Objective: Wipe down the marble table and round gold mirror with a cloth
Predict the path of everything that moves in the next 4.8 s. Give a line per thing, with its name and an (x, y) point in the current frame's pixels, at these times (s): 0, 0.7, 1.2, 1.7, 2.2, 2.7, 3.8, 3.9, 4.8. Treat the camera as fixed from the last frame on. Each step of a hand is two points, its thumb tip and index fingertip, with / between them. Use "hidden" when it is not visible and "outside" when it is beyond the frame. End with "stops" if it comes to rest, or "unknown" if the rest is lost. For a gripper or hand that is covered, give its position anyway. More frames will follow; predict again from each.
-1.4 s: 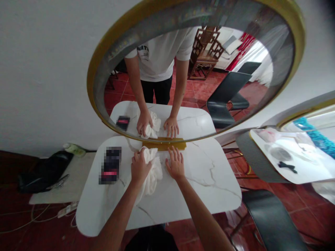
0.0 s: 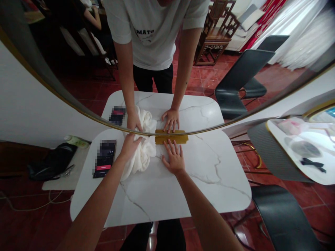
white cloth: (140, 155) (142, 157) (143, 155) (143, 160) (141, 170) (143, 166) (145, 165) (145, 168) (144, 162)
left hand: (142, 137)/(142, 133) (142, 140)/(142, 135) (143, 137)/(142, 132) (143, 147)/(142, 139) (151, 153)/(149, 142) (151, 148)/(148, 138) (151, 147)/(148, 137) (151, 150)/(149, 139) (149, 145)/(146, 135)

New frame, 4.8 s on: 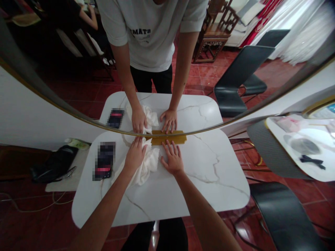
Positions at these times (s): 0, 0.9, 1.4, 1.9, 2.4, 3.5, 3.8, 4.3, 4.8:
white cloth: (142, 164) (142, 166) (138, 168) (140, 168) (143, 168) (141, 162) (132, 163) (140, 163) (133, 163)
left hand: (147, 146)/(144, 136) (161, 154)/(164, 146) (148, 151)/(147, 141) (151, 151)/(152, 141) (160, 153)/(162, 143) (155, 149)/(160, 142) (142, 149)/(147, 143) (156, 148)/(160, 142) (144, 149)/(149, 142)

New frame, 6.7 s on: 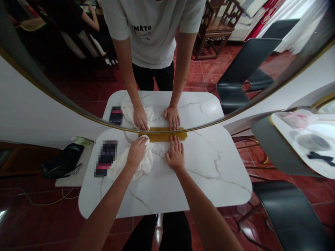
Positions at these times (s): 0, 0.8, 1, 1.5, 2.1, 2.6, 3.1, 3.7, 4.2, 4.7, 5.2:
white cloth: (135, 160) (148, 163) (145, 161) (152, 161) (144, 160) (144, 163) (142, 158) (144, 157) (146, 160) (147, 162) (153, 162)
left hand: (145, 145)/(149, 138) (155, 151)/(158, 140) (149, 148)/(150, 137) (163, 149)/(167, 138) (146, 145)/(146, 135) (147, 150)/(147, 139) (142, 143)/(143, 133) (139, 141)/(138, 132) (139, 145)/(137, 136) (140, 148)/(136, 139) (144, 148)/(138, 140)

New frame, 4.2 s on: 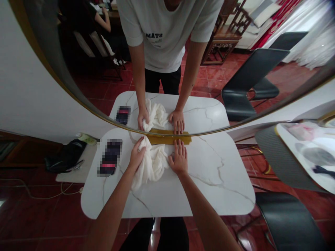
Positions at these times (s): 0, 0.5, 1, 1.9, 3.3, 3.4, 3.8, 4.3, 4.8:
white cloth: (150, 162) (151, 164) (158, 164) (156, 163) (158, 161) (156, 162) (146, 162) stops
left hand: (145, 147)/(143, 137) (145, 149)/(142, 140) (149, 150)/(144, 141) (153, 151)/(155, 139) (168, 147)/(174, 143) (164, 147)/(170, 143) (149, 147)/(153, 142) (150, 141)/(152, 134) (152, 143)/(153, 135)

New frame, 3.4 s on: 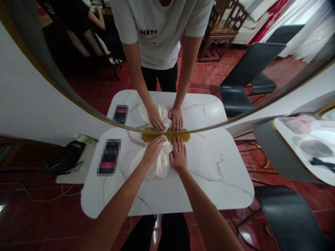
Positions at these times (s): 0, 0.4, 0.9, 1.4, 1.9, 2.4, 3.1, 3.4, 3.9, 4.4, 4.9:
white cloth: (155, 160) (145, 160) (145, 158) (147, 159) (150, 162) (152, 163) (153, 162) (154, 162) (154, 163) (154, 172) (143, 187)
left hand: (162, 145)/(168, 140) (147, 145)/(152, 139) (148, 139)/(150, 132) (150, 141)/(151, 133) (154, 144)/(155, 136) (157, 145)/(159, 137) (158, 144)/(158, 136) (158, 144)/(158, 135) (156, 145)/(155, 137) (157, 157)/(150, 146) (141, 180)/(133, 168)

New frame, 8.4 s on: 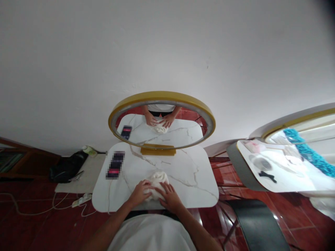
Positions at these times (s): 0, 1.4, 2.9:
white cloth: (157, 186) (163, 195) (171, 173)
left hand: (151, 194)/(154, 188) (157, 208)/(161, 199) (164, 179)/(170, 172)
right hand: (160, 201)/(156, 189) (169, 211)/(164, 198) (178, 182)/(174, 172)

